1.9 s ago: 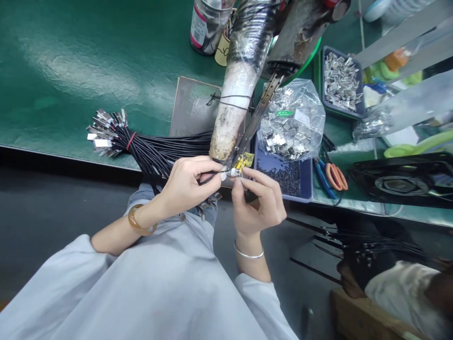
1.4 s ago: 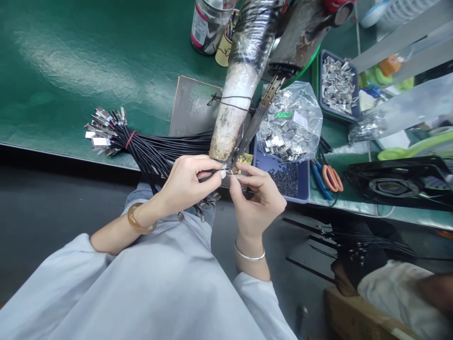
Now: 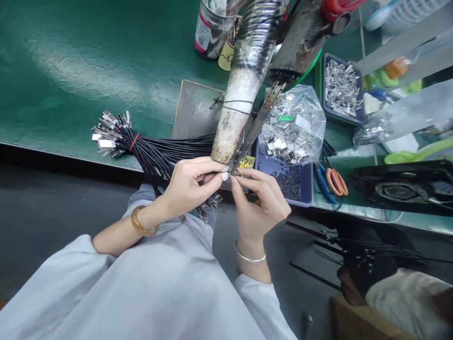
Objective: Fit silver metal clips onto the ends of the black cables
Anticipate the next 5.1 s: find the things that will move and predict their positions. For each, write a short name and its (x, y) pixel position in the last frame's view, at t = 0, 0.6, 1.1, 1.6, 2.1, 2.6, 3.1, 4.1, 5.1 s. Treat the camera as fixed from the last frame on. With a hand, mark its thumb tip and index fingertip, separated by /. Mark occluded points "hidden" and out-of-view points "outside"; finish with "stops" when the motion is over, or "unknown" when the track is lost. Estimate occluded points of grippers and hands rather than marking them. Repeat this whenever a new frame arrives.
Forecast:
black cable: (210, 175) (206, 182) (203, 182) (207, 180) (207, 181) (205, 184) (204, 185) (207, 178) (212, 179)
silver metal clip: (233, 173) (231, 189) (230, 194) (229, 178) (226, 179) (225, 186) (229, 188) (226, 178) (231, 175)
thin solder wire: hidden (273, 174) hidden hidden hidden hidden hidden (257, 179) hidden
left hand: (223, 175)/(229, 177) (221, 185)/(219, 189) (223, 189)/(221, 194) (217, 183)/(215, 188) (217, 183)/(214, 188) (220, 187)/(218, 192) (221, 189)/(221, 194) (220, 179)/(224, 186) (223, 174)/(227, 184)
right hand: (232, 177)/(231, 181) (278, 185)/(273, 185) (261, 163)/(263, 166) (233, 182)/(230, 185) (230, 181)/(225, 187) (229, 181)/(230, 191) (236, 181)/(229, 186) (279, 199)/(286, 197) (235, 175)/(235, 182)

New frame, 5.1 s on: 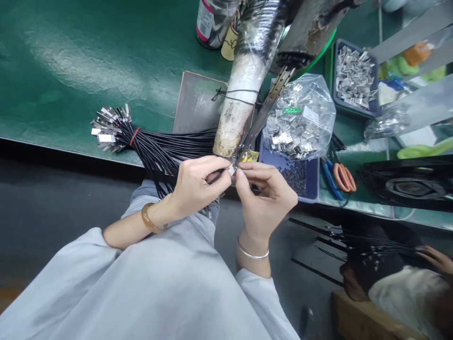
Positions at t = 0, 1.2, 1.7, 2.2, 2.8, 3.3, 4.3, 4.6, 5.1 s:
black cable: (214, 174) (214, 175) (200, 174) hidden hidden hidden hidden hidden hidden
black cable: hidden hidden hidden hidden (213, 181) (209, 173) (211, 172) (210, 176) (207, 173)
silver metal clip: (233, 170) (232, 172) (217, 172) hidden hidden hidden hidden hidden hidden
left hand: (225, 169)/(229, 179) (222, 173)/(225, 184) (213, 171)/(212, 179) (210, 178)/(209, 183) (221, 181)/(222, 187) (220, 179)/(221, 183) stops
right hand: (237, 170)/(237, 176) (237, 177)/(237, 181) (291, 163)/(299, 171) (277, 157)/(281, 160) (268, 163)/(268, 168) (269, 157)/(272, 163) (241, 177)/(239, 178) (228, 179)/(225, 182) (237, 184)/(237, 185)

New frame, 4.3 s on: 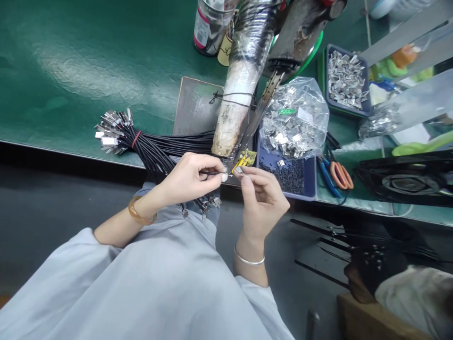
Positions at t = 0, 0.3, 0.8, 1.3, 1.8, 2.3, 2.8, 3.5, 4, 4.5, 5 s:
black cable: (210, 172) (209, 176) (207, 173) (211, 169) (211, 168) (211, 174) (212, 169) (208, 171) (208, 170) (211, 171) (205, 182)
silver metal clip: (238, 171) (230, 173) (233, 176) (234, 167) (235, 166) (235, 169) (234, 167) (232, 172) (231, 170) (230, 171) (227, 192)
left hand: (221, 176)/(222, 182) (221, 176)/(221, 183) (221, 177)/(223, 183) (221, 170)/(223, 178) (223, 166)/(228, 172) (221, 171)/(225, 178) (222, 167)/(228, 174) (220, 170)/(221, 177) (221, 170)/(222, 176) (220, 169)/(222, 175) (218, 182)/(225, 189)
right hand: (239, 176)/(237, 177) (226, 178)/(224, 181) (235, 182)/(236, 183) (233, 179)/(231, 184) (231, 177)/(229, 184) (235, 177)/(234, 181) (235, 173)/(233, 178) (232, 178)/(232, 184) (232, 175)/(233, 180) (230, 176)/(231, 184) (276, 158)/(277, 164)

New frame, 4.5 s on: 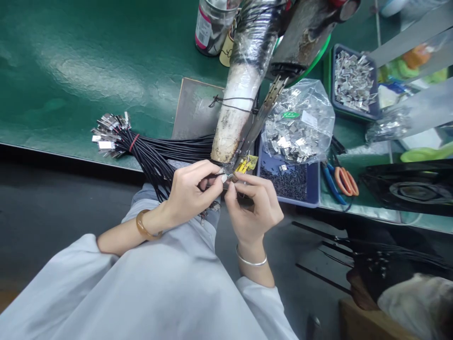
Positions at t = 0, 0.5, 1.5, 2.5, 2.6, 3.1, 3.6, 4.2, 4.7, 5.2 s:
black cable: (210, 177) (204, 187) (205, 176) (209, 180) (208, 180) (209, 182) (207, 182) (204, 181) (205, 179) (211, 177)
silver metal clip: (230, 177) (226, 198) (229, 188) (227, 189) (226, 189) (227, 191) (222, 188) (229, 188) (231, 184) (232, 179)
left hand: (220, 174)/(221, 181) (217, 188)/(225, 195) (213, 181)/(216, 188) (215, 185)/(212, 192) (215, 185)/(211, 192) (216, 187)/(210, 192) (216, 186)/(212, 192) (219, 186)/(221, 192) (219, 182)/(222, 190) (222, 176)/(227, 183)
right hand: (230, 181)/(231, 190) (278, 163)/(279, 169) (270, 168)/(273, 171) (229, 180)/(224, 189) (229, 181)/(224, 189) (233, 181)/(229, 194) (226, 182)/(222, 189) (233, 185)/(227, 184) (239, 190)/(236, 184) (238, 184)/(240, 186)

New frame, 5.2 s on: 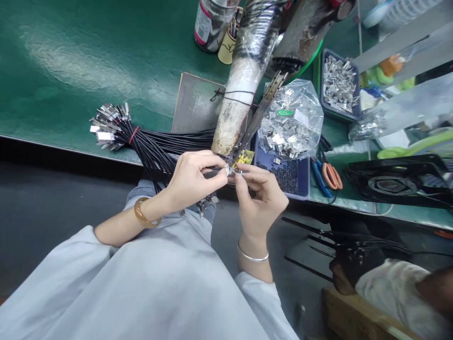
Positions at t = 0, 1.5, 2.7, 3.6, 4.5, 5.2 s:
black cable: (211, 170) (211, 172) (202, 191) hidden hidden hidden
silver metal clip: (232, 172) (232, 171) (224, 191) hidden hidden hidden
silver metal clip: hidden hidden hidden (287, 158) (229, 173) (242, 173)
thin solder wire: hidden hidden (291, 176) hidden hidden (254, 178)
left hand: (222, 169)/(227, 176) (221, 169)/(225, 178) (215, 188)/(214, 196) (215, 178)/(216, 181) (223, 176)/(221, 184) (221, 178)/(214, 185)
right hand: (238, 177)/(239, 178) (239, 176)/(241, 178) (292, 191)/(289, 189) (284, 157)/(288, 165) (228, 177)/(224, 176) (247, 182)/(246, 181)

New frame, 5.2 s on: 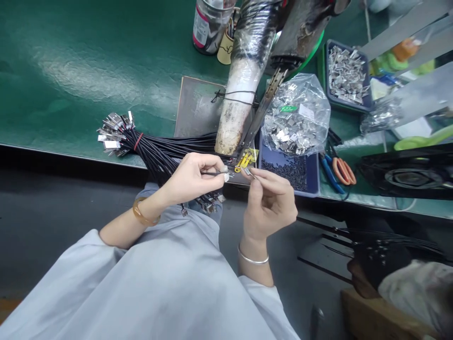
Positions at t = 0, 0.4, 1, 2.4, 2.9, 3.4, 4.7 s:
silver metal clip: (247, 172) (240, 169) (237, 164) stops
thin solder wire: (259, 177) (248, 174) hidden hidden hidden hidden hidden
left hand: (225, 178)/(219, 185) (227, 173)/(228, 179) (227, 165)/(231, 172) (226, 167)/(235, 170) (226, 168)/(235, 169) (227, 167)/(236, 170) (227, 168)/(233, 173)
right hand: (253, 181)/(251, 179) (245, 177)/(246, 179) (238, 173)/(237, 178) stops

